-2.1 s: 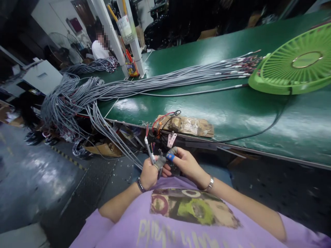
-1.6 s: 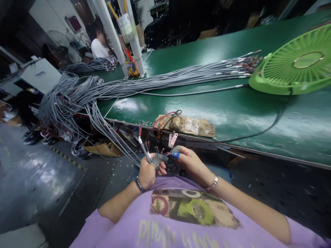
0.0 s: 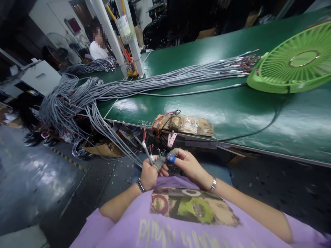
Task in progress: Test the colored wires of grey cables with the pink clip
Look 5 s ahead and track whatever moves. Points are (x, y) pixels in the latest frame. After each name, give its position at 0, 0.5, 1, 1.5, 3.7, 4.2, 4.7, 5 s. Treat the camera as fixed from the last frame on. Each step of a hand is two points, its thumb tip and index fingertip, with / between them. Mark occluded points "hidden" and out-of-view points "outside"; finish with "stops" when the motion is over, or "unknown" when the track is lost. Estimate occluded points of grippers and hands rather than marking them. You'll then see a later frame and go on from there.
bunch of grey cables with colored wire ends: (155, 164) (156, 163) (157, 164) (155, 164) hidden (148, 159) (155, 157) (158, 157)
right hand: (167, 157)/(171, 160) (166, 155)/(168, 158) (165, 156)/(168, 159) (167, 155)/(168, 158) (299, 75)/(291, 76) unknown

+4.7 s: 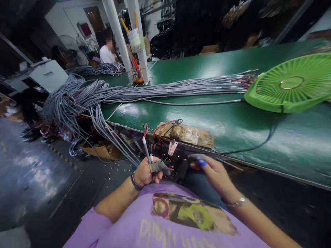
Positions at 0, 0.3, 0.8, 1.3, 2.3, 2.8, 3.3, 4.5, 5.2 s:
left hand: (164, 163)/(163, 170) (167, 164)/(167, 170) (167, 162)/(166, 167) (167, 162)/(167, 167) (168, 167)/(168, 172) (165, 162)/(166, 166) (166, 162)/(166, 166) (170, 160)/(168, 168) (170, 161)/(167, 169)
right hand: (190, 156)/(182, 160) (175, 139)/(169, 150) (172, 141)/(167, 145) (175, 141)/(168, 146) (174, 142)/(168, 149) (173, 143)/(166, 147) (172, 143)/(166, 146) (171, 141)/(166, 145) (170, 140)/(165, 145)

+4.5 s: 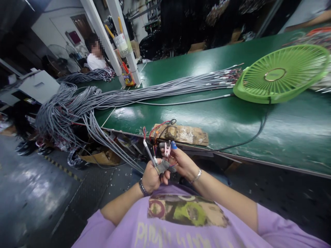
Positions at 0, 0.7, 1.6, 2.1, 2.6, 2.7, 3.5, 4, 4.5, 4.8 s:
bunch of grey cables with colored wire ends: (157, 165) (157, 165) (157, 164) (157, 165) (158, 171) (159, 172) (156, 165) (157, 164) (155, 168) (155, 164)
left hand: (169, 161)/(167, 169) (168, 162)/(167, 170) (167, 159)/(167, 168) (167, 161)/(166, 170) (170, 168)/(166, 178) (172, 170)/(167, 180) (167, 160)/(164, 171) (168, 159)/(166, 168) (166, 164)/(164, 174) (166, 159)/(164, 169)
right hand: (168, 141)/(164, 146) (168, 140)/(163, 146) (172, 143)/(167, 151) (170, 142)/(165, 147) (166, 166)/(169, 167) (165, 167)/(168, 168) (172, 145)/(169, 153) (170, 141)/(165, 149) stops

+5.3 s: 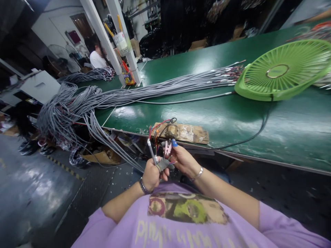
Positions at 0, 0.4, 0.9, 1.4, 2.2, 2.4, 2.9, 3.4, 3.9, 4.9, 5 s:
bunch of grey cables with colored wire ends: (158, 163) (156, 165) (156, 162) (158, 162) (157, 163) (158, 162) (158, 162) (161, 170) (157, 166) stops
left hand: (169, 158)/(167, 167) (168, 161)/(165, 170) (164, 156)/(165, 165) (167, 156)/(166, 165) (165, 158)/(166, 168) (167, 156)/(167, 166) (167, 157)/(166, 168) (175, 169)/(169, 176) (168, 160)/(166, 167) (164, 161)/(166, 171) (164, 161)/(166, 171)
right hand: (169, 140)/(165, 147) (171, 139)/(164, 146) (171, 142)/(166, 148) (170, 141)/(165, 146) (170, 142)/(165, 147) (170, 141)/(166, 148) (171, 141)/(166, 147) (164, 166)/(166, 166) (169, 163)/(169, 163) (166, 163)/(171, 165) (166, 163)/(171, 165)

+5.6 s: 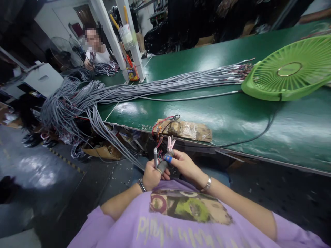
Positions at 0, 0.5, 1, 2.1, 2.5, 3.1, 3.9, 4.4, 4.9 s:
bunch of grey cables with colored wire ends: (158, 165) (155, 164) (155, 163) (152, 162) (155, 160) (158, 156) (157, 161) stops
left hand: (169, 160)/(166, 169) (164, 159)/(165, 170) (163, 158)/(164, 167) (161, 157)/(162, 165) (168, 160)/(166, 167) (169, 155)/(167, 164) (168, 159)/(169, 167) (171, 155)/(171, 164) (170, 156)/(170, 165)
right hand: (164, 156)/(166, 159) (166, 157)/(168, 159) (166, 158)/(172, 163) (170, 154)/(170, 158) (171, 141)/(169, 151) (172, 137)/(166, 145) (170, 139)/(165, 144) unknown

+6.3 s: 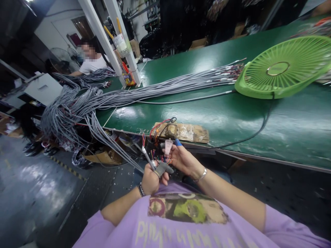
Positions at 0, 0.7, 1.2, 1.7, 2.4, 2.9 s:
left hand: (166, 162)/(169, 170) (168, 157)/(171, 164) (164, 161)/(167, 168) (166, 157)/(169, 163) (166, 158)/(169, 164) (168, 163)/(168, 172)
right hand: (171, 139)/(165, 146) (170, 142)/(160, 147) (171, 140)/(166, 147) (170, 142)/(168, 148) (171, 141)/(167, 146) (167, 160)/(168, 162)

